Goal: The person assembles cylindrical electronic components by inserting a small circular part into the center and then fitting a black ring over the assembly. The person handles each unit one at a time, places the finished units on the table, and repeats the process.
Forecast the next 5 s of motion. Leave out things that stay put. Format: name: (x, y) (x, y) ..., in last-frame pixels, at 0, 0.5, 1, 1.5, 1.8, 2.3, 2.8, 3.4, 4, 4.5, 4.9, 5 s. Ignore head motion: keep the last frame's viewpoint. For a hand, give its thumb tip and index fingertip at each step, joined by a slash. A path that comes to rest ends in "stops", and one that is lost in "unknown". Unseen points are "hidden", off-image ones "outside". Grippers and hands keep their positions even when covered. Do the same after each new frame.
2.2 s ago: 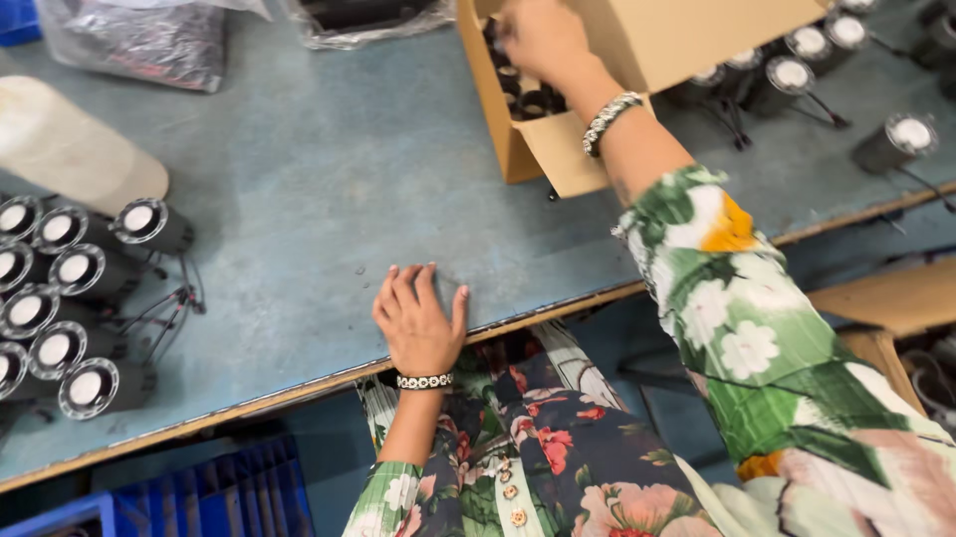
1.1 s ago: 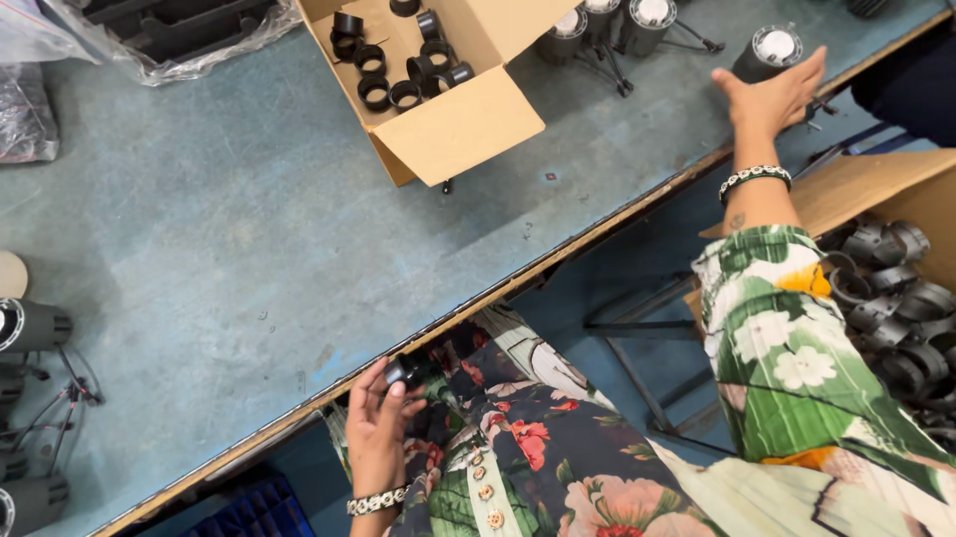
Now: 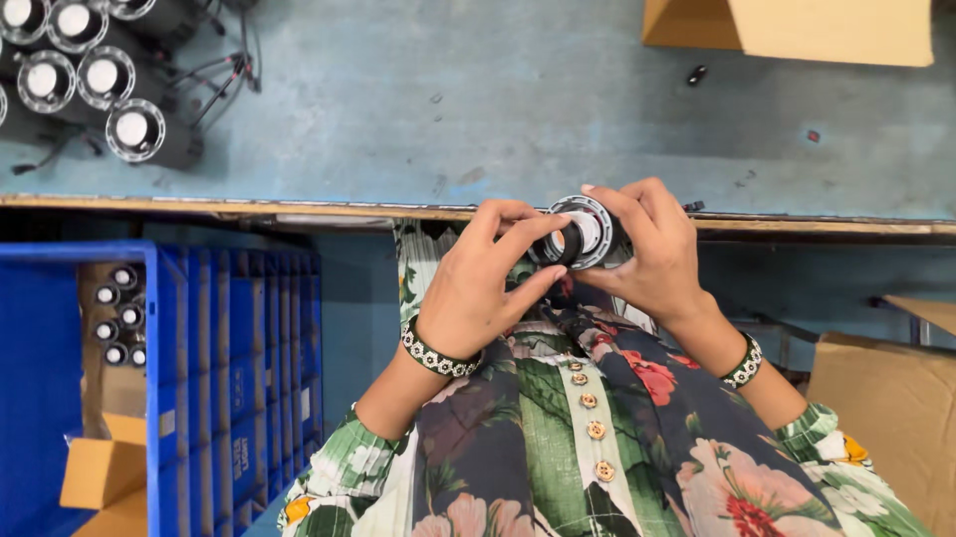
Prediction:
grey finned cylindrical LED unit: (592, 234) (560, 253) (556, 285) (555, 303) (555, 294) (554, 292) (567, 306) (543, 251) (561, 291) (518, 258) (457, 265) (449, 270)
black plastic ring: (557, 243) (545, 255) (543, 287) (542, 304) (541, 296) (542, 294) (553, 309) (523, 248) (539, 281) (487, 243) (433, 261) (425, 268)
left hand: (561, 272)/(564, 213) (547, 289)/(550, 230) (534, 320)/(549, 262) (538, 338)/(552, 280) (534, 331)/(545, 274) (538, 333)/(549, 272) (543, 355)/(559, 282) (532, 304)/(508, 224) (550, 311)/(545, 252) (490, 260)/(491, 218) (440, 273)/(431, 240) (442, 270)/(423, 241)
right hand: (566, 261)/(590, 189) (562, 281)/(566, 204) (562, 317)/(561, 246) (560, 341)/(555, 265) (561, 331)/(555, 257) (564, 331)/(554, 256) (599, 351)/(554, 269) (559, 294)/(544, 211) (603, 314)/(547, 260) (544, 297)/(534, 210) (484, 285)/(451, 227) (476, 288)/(444, 230)

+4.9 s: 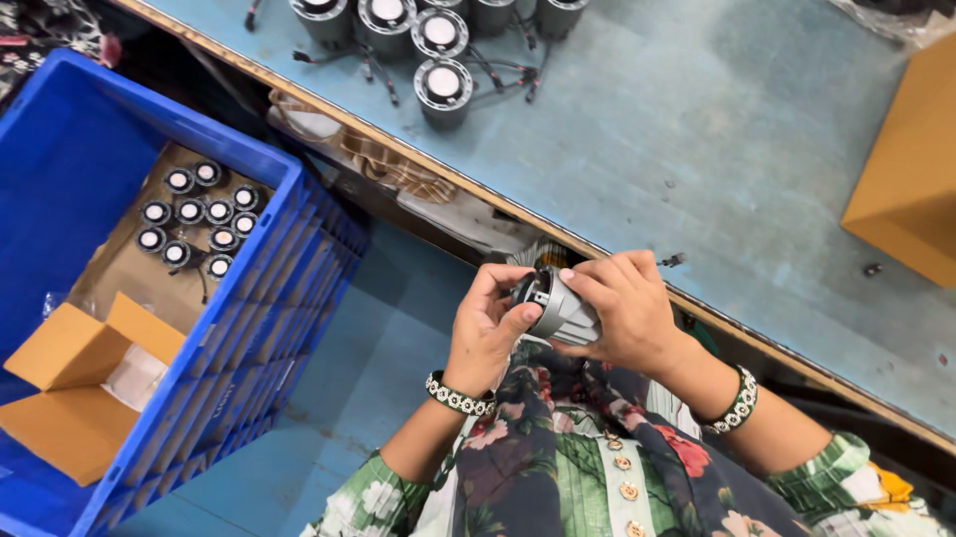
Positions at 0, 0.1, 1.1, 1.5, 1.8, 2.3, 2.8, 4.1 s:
grey finned cylindrical LED unit: (565, 309) (558, 310) (704, 334) (712, 335) (694, 319) (644, 307) (643, 307) (621, 317)
black plastic ring: (529, 295) (521, 298) (691, 322) (697, 312) (670, 299) (614, 289) (612, 299) (587, 298)
left hand: (537, 309)/(530, 276) (542, 307)/(524, 274) (686, 362)/(693, 288) (703, 341)/(695, 277) (668, 332)/(660, 275) (608, 317)/(599, 244) (611, 333)/(611, 281) (584, 305)/(593, 275)
right hand: (552, 337)/(569, 275) (546, 336)/(564, 274) (722, 387)/(715, 292) (661, 359)/(745, 316) (662, 361)/(721, 292) (616, 345)/(668, 272) (677, 340)/(671, 277) (601, 351)/(654, 290)

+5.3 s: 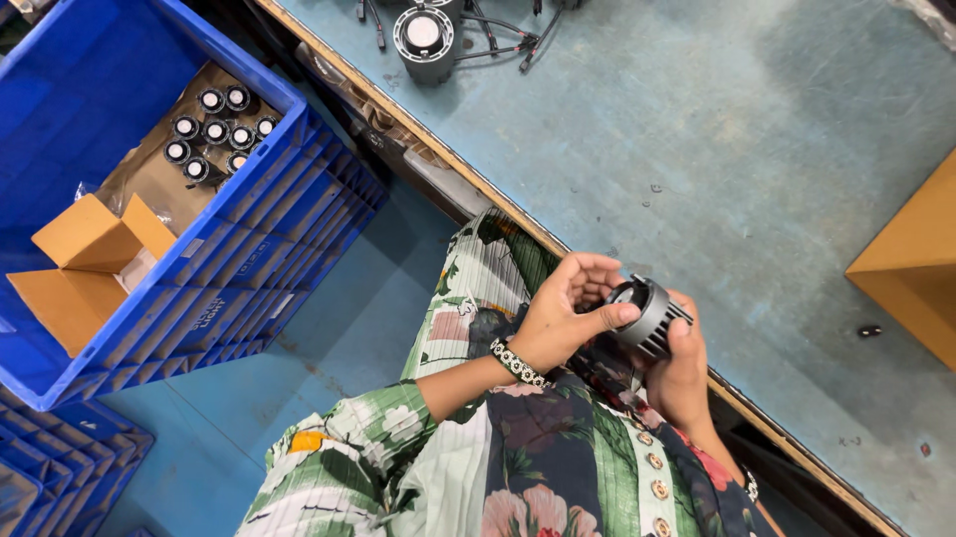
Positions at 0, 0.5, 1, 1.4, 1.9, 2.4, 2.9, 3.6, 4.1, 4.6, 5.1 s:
grey finned cylindrical LED unit: (647, 318) (667, 327) (659, 337) (666, 332) (668, 331) (660, 341) (656, 326) (603, 326) (613, 362) (627, 353) (625, 360)
black plastic ring: (627, 303) (640, 309) (630, 313) (641, 310) (645, 313) (630, 318) (634, 310) hidden hidden hidden hidden
left hand: (627, 312)/(622, 269) (630, 320)/(637, 294) (631, 312)/(640, 294) (631, 316)/(633, 288) (638, 325)/(642, 297) (628, 315)/(635, 306) (632, 320)/(637, 294) (557, 311)/(566, 289) (563, 324)/(579, 307) (577, 335)/(584, 300) (584, 324)/(596, 313)
right hand: (682, 322)/(650, 296) (677, 350)/(689, 296) (635, 360)/(688, 312) (659, 351)/(697, 309) (695, 355)/(683, 304) (629, 360)/(691, 317) (680, 324)/(657, 304) (650, 344)/(650, 318) (630, 393)/(688, 349) (652, 382)/(685, 338) (631, 393)/(699, 348)

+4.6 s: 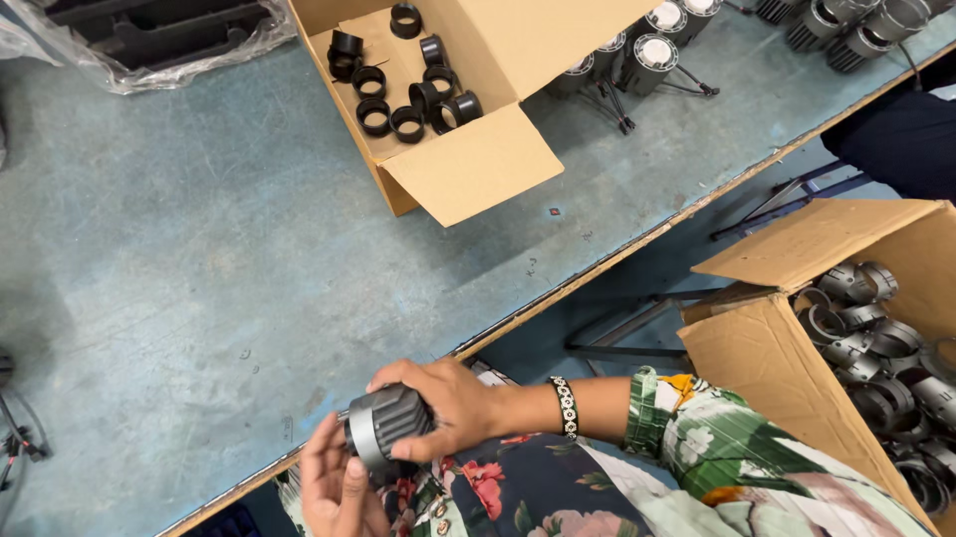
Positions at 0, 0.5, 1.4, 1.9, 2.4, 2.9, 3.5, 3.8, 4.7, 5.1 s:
grey finned cylindrical LED unit: (388, 430) (390, 440) (387, 391) (398, 395) (379, 398) (382, 394) (402, 401) (410, 389) (372, 409) (384, 424)
black plastic ring: hidden hidden (353, 408) (367, 400) (345, 416) (350, 416) (372, 415) (373, 420) hidden hidden
left hand: (358, 465)/(338, 426) (349, 455)/(355, 419) (355, 426)/(344, 389) (367, 418)/(361, 383) (348, 432)/(335, 400) (356, 432)/(337, 400) (366, 433)/(362, 398) (387, 434)/(355, 411) (336, 446)/(320, 402) (342, 454)/(338, 413)
right hand: (401, 451)/(381, 388) (407, 474)/(380, 400) (395, 424)/(374, 347) (410, 432)/(389, 362) (387, 412)/(365, 350) (401, 396)/(378, 348) (414, 430)/(387, 357) (435, 368)/(407, 338) (380, 431)/(358, 373) (401, 459)/(368, 385)

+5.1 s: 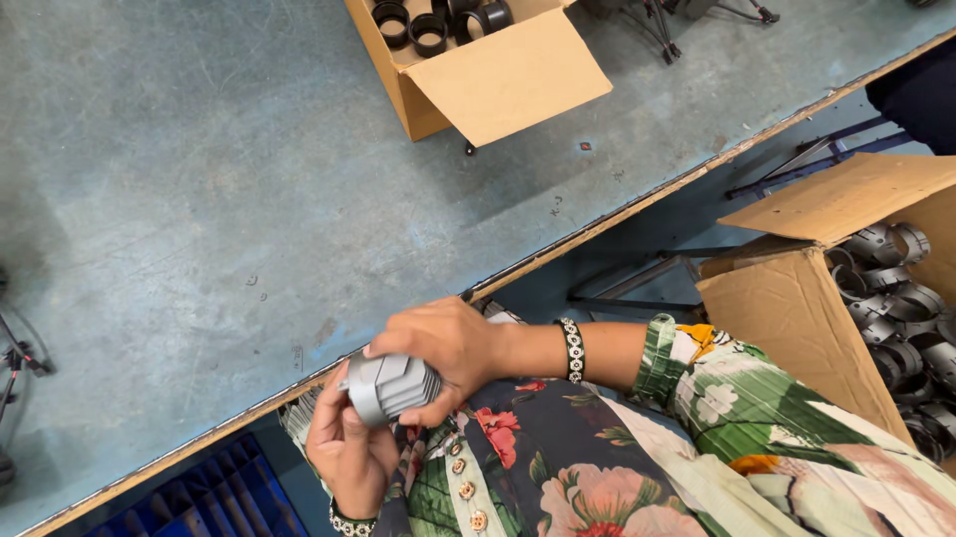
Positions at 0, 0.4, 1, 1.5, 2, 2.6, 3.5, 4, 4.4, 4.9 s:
grey finned cylindrical LED unit: (391, 385) (388, 368) (391, 345) (357, 369) (342, 415) (317, 441) (332, 373) (348, 361) (358, 366) (334, 377)
black plastic ring: hidden hidden (355, 357) (345, 357) (354, 396) (338, 430) (347, 353) (358, 343) (378, 324) (357, 358)
left hand: (350, 412)/(347, 369) (356, 403)/(338, 364) (354, 378)/(344, 333) (365, 400)/(339, 332) (293, 412)/(338, 364) (245, 436)/(305, 388) (285, 352)/(316, 346) (293, 344)/(326, 331) (273, 386)/(307, 363) (312, 394)/(296, 359)
right hand: (407, 421)/(374, 347) (395, 394)/(373, 332) (405, 369)/(379, 293) (397, 362)/(354, 329) (372, 429)/(355, 369) (346, 464)/(343, 393) (342, 390)/(342, 335) (356, 370)/(377, 330) (371, 357)/(390, 315) (354, 422)/(319, 325)

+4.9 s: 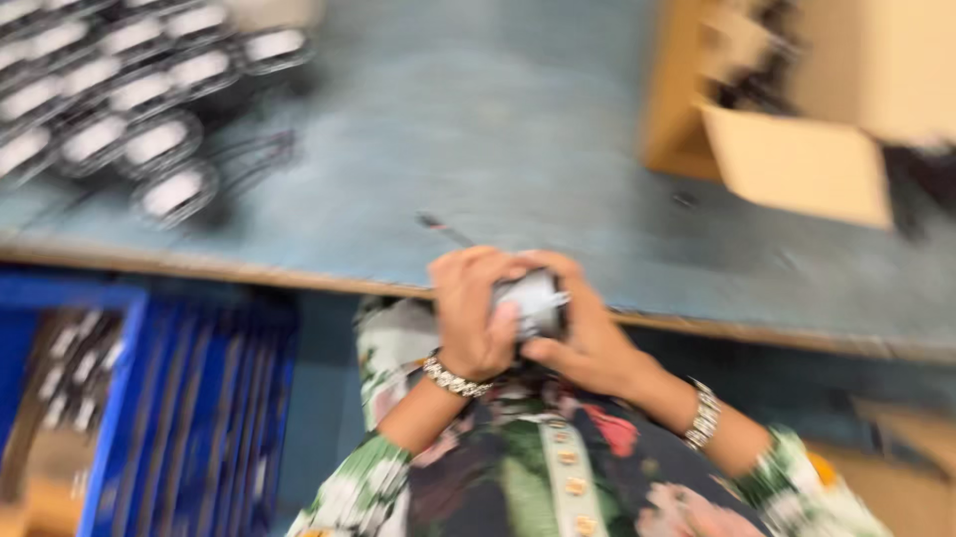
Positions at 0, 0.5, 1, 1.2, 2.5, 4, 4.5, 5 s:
grey finned cylindrical LED unit: (530, 306) (888, 310) outside outside hidden hidden hidden hidden
black plastic ring: (559, 303) (902, 316) outside hidden hidden hidden hidden hidden
open cardboard box of black rings: (769, 90) (769, 90) (769, 90) (769, 90) (725, 99) (554, 83) stops
black plastic ring: hidden hidden hidden hidden hidden hidden (486, 288) (445, 295)
grey finned cylindrical LED unit: outside outside outside outside outside (896, 161) (797, 213) (618, 307)
left hand: (511, 307)/(509, 274) (544, 281)/(527, 249) (544, 277)/(534, 253) (542, 279)/(532, 255) (435, 295)/(433, 291) (575, 87)/(563, 23) (487, 295)/(489, 255) (440, 325)/(434, 264)
right hand: (533, 349)/(533, 259) (846, 292)/(914, 291) outside outside (650, 220)/(698, 209) (824, 135)/(933, 132) unknown

